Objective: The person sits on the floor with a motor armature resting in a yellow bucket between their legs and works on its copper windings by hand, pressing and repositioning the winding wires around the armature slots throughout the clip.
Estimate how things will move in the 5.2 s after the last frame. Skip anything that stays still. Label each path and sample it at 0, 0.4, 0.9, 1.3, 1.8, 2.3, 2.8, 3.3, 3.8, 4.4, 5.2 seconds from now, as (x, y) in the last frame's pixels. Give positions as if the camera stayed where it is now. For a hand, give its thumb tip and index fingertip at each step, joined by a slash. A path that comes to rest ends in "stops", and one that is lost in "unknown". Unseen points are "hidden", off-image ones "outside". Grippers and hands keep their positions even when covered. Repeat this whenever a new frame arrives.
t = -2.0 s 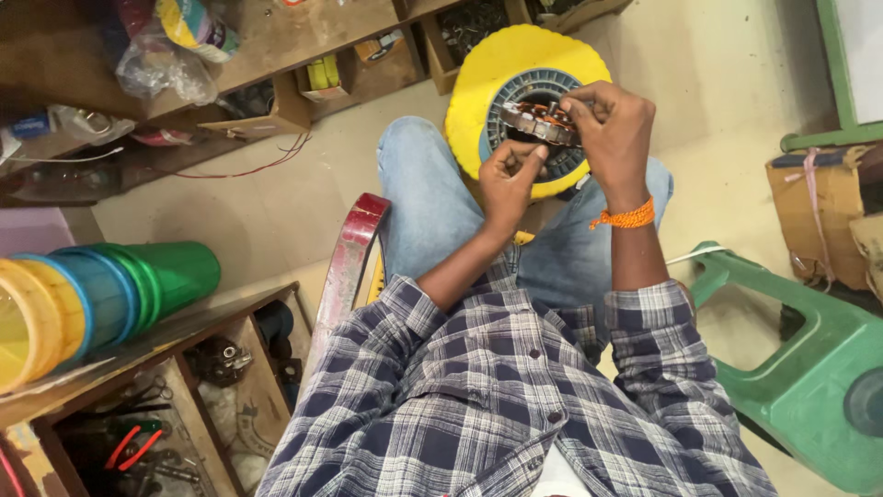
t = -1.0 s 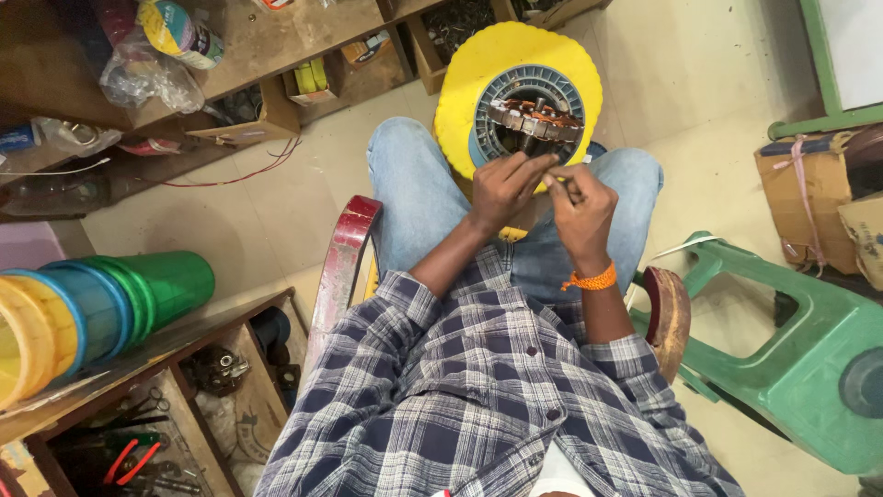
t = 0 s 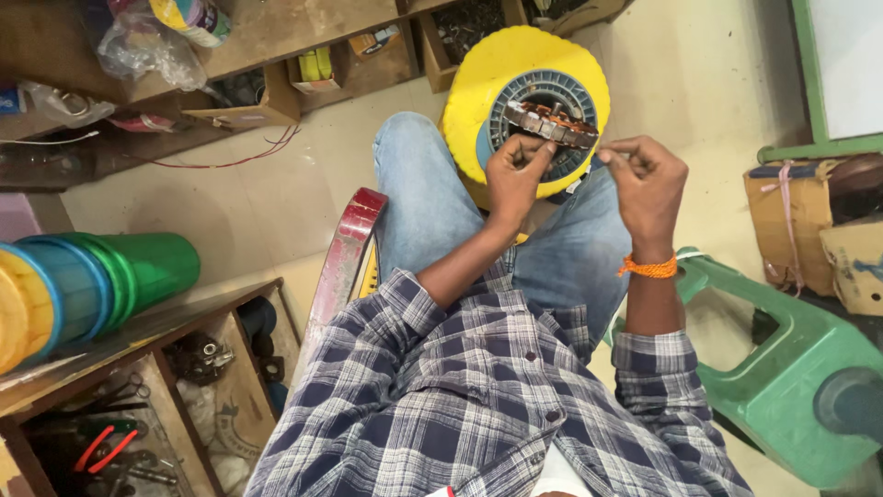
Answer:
right hand: (605, 154)/(607, 151) (556, 177)/(558, 171) (588, 149)/(588, 145) (591, 106)/(595, 104) (576, 156)/(579, 154) (577, 172)/(582, 167) (586, 101)/(587, 99) (582, 151)/(584, 149) (571, 183)/(575, 178) (596, 109)/(600, 110) (576, 181)/(575, 175)

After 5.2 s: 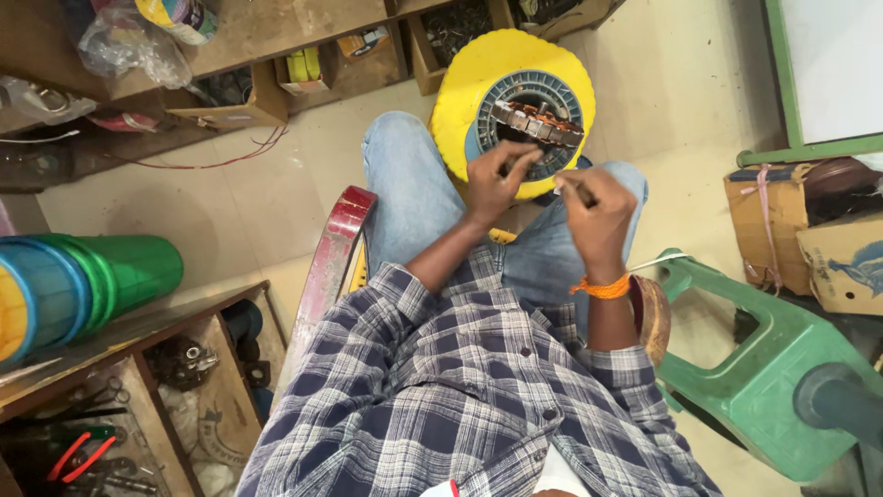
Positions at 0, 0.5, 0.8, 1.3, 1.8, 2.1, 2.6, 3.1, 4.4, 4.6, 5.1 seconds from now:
left hand: (535, 154)/(533, 145) (541, 142)/(541, 145) (542, 144)/(540, 148) (539, 144)/(538, 149) (539, 143)/(540, 146) (542, 177)/(550, 158) (530, 151)/(528, 153) (538, 142)/(535, 145) (533, 142)/(533, 146) (538, 138)/(538, 144) (536, 158)/(532, 142)
right hand: (563, 181)/(563, 175) (563, 101)/(566, 100) (581, 129)/(584, 127) (572, 148)/(578, 148) (550, 163)/(553, 159) (547, 181)/(551, 180) (567, 118)/(572, 115) (589, 136)/(593, 134) (558, 99)/(561, 98) (579, 112)/(581, 110) (549, 167)/(550, 164)

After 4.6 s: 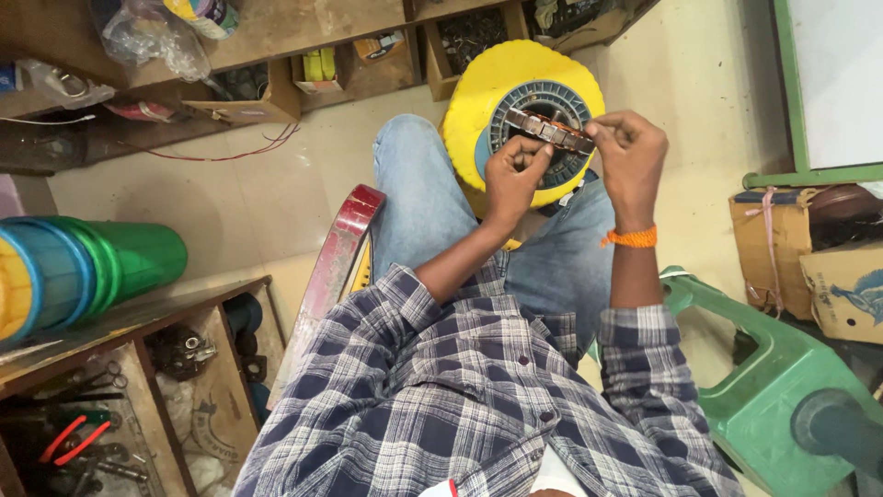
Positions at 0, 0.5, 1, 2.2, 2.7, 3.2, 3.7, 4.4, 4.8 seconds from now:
left hand: (548, 148)/(547, 154) (544, 167)/(542, 151) (545, 163)/(539, 160) (546, 173)/(552, 161) (550, 150)/(544, 153) (548, 153)/(546, 154) (548, 184)/(557, 168) (548, 153)/(546, 156) (548, 155)/(547, 159)
right hand: (590, 124)/(592, 122) (557, 177)/(558, 174) (582, 176)/(588, 168) (553, 201)/(558, 195) (566, 116)/(570, 114) (580, 160)/(585, 160) (553, 200)/(556, 197) (580, 115)/(580, 113) (579, 160)/(585, 160)

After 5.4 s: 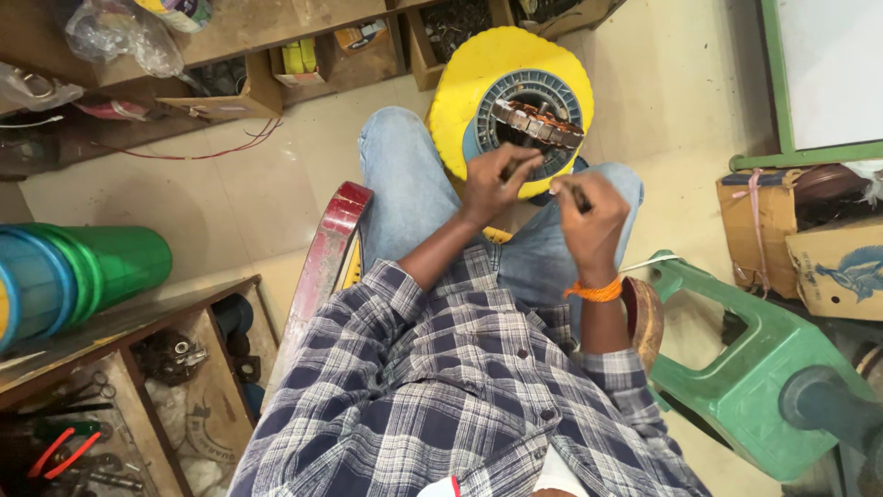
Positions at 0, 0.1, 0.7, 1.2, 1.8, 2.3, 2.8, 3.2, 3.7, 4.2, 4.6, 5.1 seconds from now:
left hand: (539, 161)/(534, 151) (531, 155)/(528, 151) (539, 142)/(536, 146) (542, 173)/(545, 157) (537, 143)/(533, 149) (536, 142)/(536, 148) (542, 160)/(540, 151) (534, 145)/(532, 148) (537, 142)/(536, 146) (541, 164)/(540, 154) (534, 144)/(534, 147) (538, 144)/(538, 147)
right hand: (561, 184)/(560, 179) (562, 167)/(567, 161) (583, 136)/(589, 133) (547, 182)/(550, 179) (565, 101)/(566, 100) (567, 154)/(571, 152) (548, 187)/(552, 182) (565, 98)/(567, 95) (571, 156)/(576, 155) (559, 182)/(564, 179) (565, 101)/(567, 98) (570, 159)/(577, 157)

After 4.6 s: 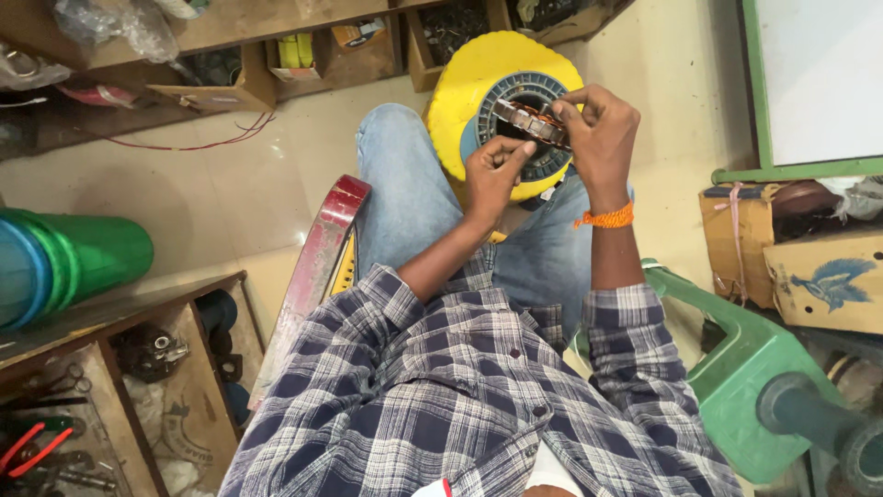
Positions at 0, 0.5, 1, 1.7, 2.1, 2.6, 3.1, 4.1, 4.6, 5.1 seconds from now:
left hand: (530, 147)/(529, 150) (534, 147)/(533, 150) (539, 175)/(538, 164) (534, 144)/(532, 148) (530, 163)/(529, 145) (527, 157)/(519, 158) (533, 143)/(531, 146) (529, 150)/(529, 151) (534, 147)/(534, 147) (540, 174)/(544, 160)
right hand: (562, 106)/(565, 103) (565, 162)/(572, 161) (542, 196)/(548, 192) (579, 134)/(582, 135) (540, 177)/(540, 171) (558, 141)/(562, 137) (576, 136)/(580, 137) (561, 114)/(564, 109) (571, 162)/(574, 160) (543, 190)/(547, 185)

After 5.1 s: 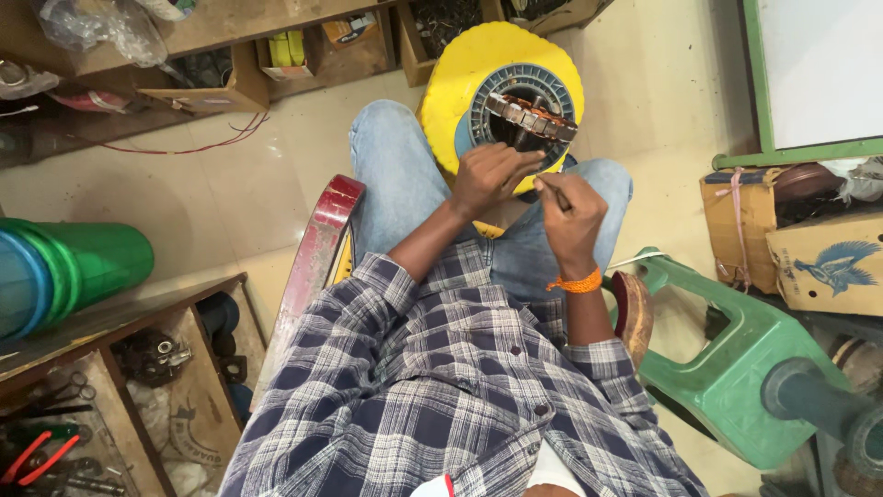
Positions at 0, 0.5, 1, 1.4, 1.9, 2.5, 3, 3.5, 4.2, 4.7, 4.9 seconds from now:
left hand: (537, 167)/(540, 153) (525, 138)/(522, 141) (523, 137)/(525, 137) (528, 166)/(535, 147) (525, 137)/(521, 141) (527, 139)/(528, 143) (531, 158)/(530, 145) (522, 139)/(520, 143) (525, 152)/(523, 138) (527, 164)/(523, 155) (528, 169)/(531, 150)
right hand: (539, 183)/(544, 178) (551, 97)/(554, 96) (561, 149)/(562, 145) (536, 179)/(536, 173) (545, 102)/(554, 99) (557, 148)/(562, 146) (545, 177)/(549, 171) (555, 90)/(559, 86) (543, 157)/(548, 153) (548, 164)/(556, 159) (528, 175)/(537, 173)

